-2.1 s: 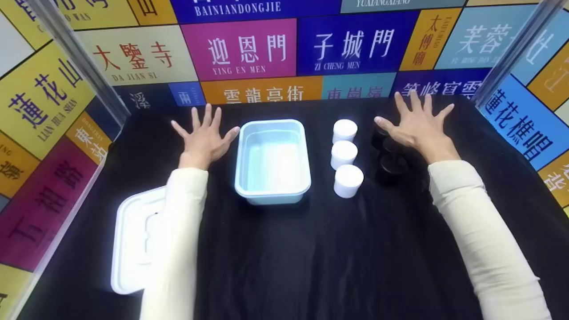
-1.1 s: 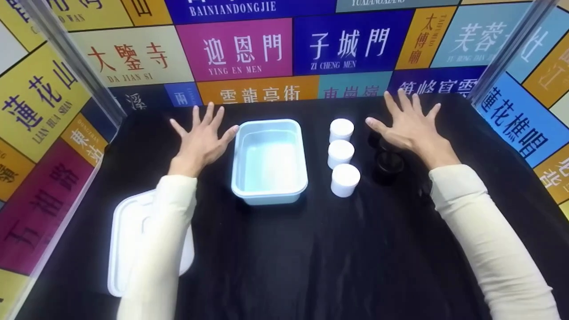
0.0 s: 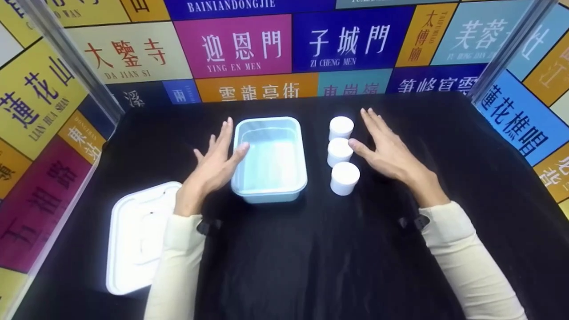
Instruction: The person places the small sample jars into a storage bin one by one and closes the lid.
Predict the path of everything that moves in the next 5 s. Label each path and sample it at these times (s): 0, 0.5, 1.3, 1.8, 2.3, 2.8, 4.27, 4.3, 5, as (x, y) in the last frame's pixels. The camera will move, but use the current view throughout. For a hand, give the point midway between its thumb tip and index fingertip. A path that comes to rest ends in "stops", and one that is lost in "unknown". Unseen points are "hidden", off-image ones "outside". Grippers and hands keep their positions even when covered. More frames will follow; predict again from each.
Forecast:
small white jar: (344, 178) (344, 178) (344, 178) (343, 174) (339, 165) (326, 146) (277, 125) (276, 124) (258, 133)
left hand: (244, 126) (245, 137) (241, 154) stops
right hand: (361, 121) (356, 147) (349, 173) (348, 169) (344, 156) (331, 138) (284, 121) (284, 121) (266, 127)

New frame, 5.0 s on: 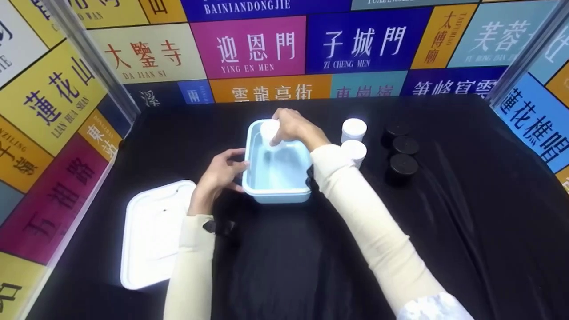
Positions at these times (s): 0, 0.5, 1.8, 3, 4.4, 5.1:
right hand: (278, 128) (274, 137) (276, 121) (315, 137) (356, 146) (359, 139)

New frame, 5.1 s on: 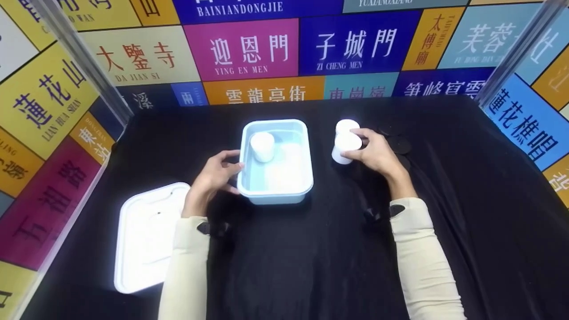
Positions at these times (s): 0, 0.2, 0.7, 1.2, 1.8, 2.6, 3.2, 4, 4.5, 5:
small white jar: (346, 148) (344, 147) (332, 140) (313, 141) (285, 145) (265, 163) stops
right hand: (352, 140) (350, 139) (337, 131) (317, 133) (288, 140) (270, 155) (270, 161) (280, 139) (311, 125) (335, 123)

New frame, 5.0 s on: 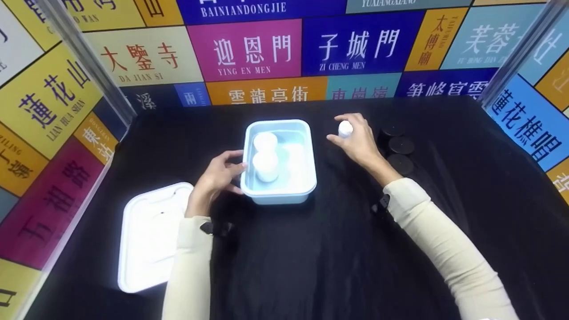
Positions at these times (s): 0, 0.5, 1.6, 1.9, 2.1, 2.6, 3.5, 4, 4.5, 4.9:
small white jar: (347, 131) (347, 131) (344, 130) (342, 125) (343, 120) (329, 116) (287, 149) (277, 170) (270, 177) (268, 180)
right hand: (338, 123) (352, 117) (350, 120) (347, 115) (346, 111) (335, 107) (290, 146) (283, 166) (277, 173) (277, 175)

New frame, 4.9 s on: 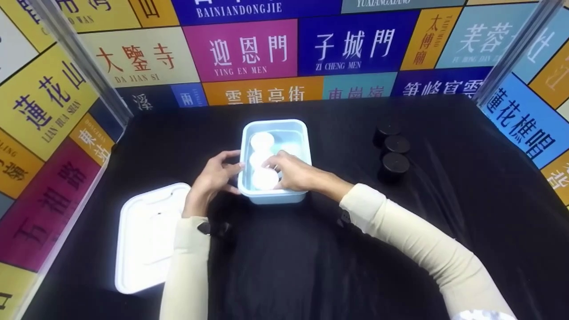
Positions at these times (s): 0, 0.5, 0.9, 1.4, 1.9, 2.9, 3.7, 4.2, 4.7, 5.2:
small black jar: (394, 168) (394, 168) (394, 168) (394, 168) (394, 168) (394, 168) (392, 168) (393, 169) (387, 161) (369, 150)
right hand: (274, 174) (274, 177) (281, 169) (312, 146) (348, 145) (399, 151) (402, 161) (401, 162) (394, 153) (374, 139)

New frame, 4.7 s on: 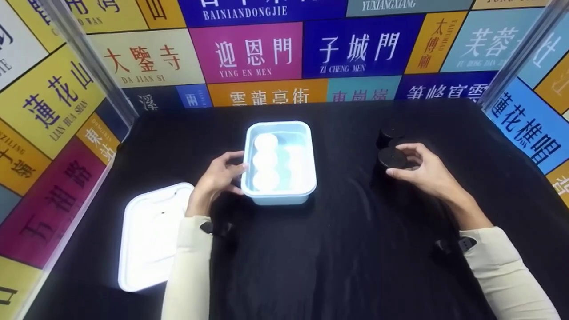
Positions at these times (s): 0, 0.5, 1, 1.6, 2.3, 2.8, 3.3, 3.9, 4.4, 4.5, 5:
small black jar: (390, 164) (373, 152) (348, 144) (318, 137) (298, 130) (293, 131) (289, 137) (289, 145) stops
right hand: (398, 156) (377, 141) (351, 135) (320, 125) (299, 122) (295, 124) (293, 130) (292, 140) (296, 135) (296, 134) (305, 123)

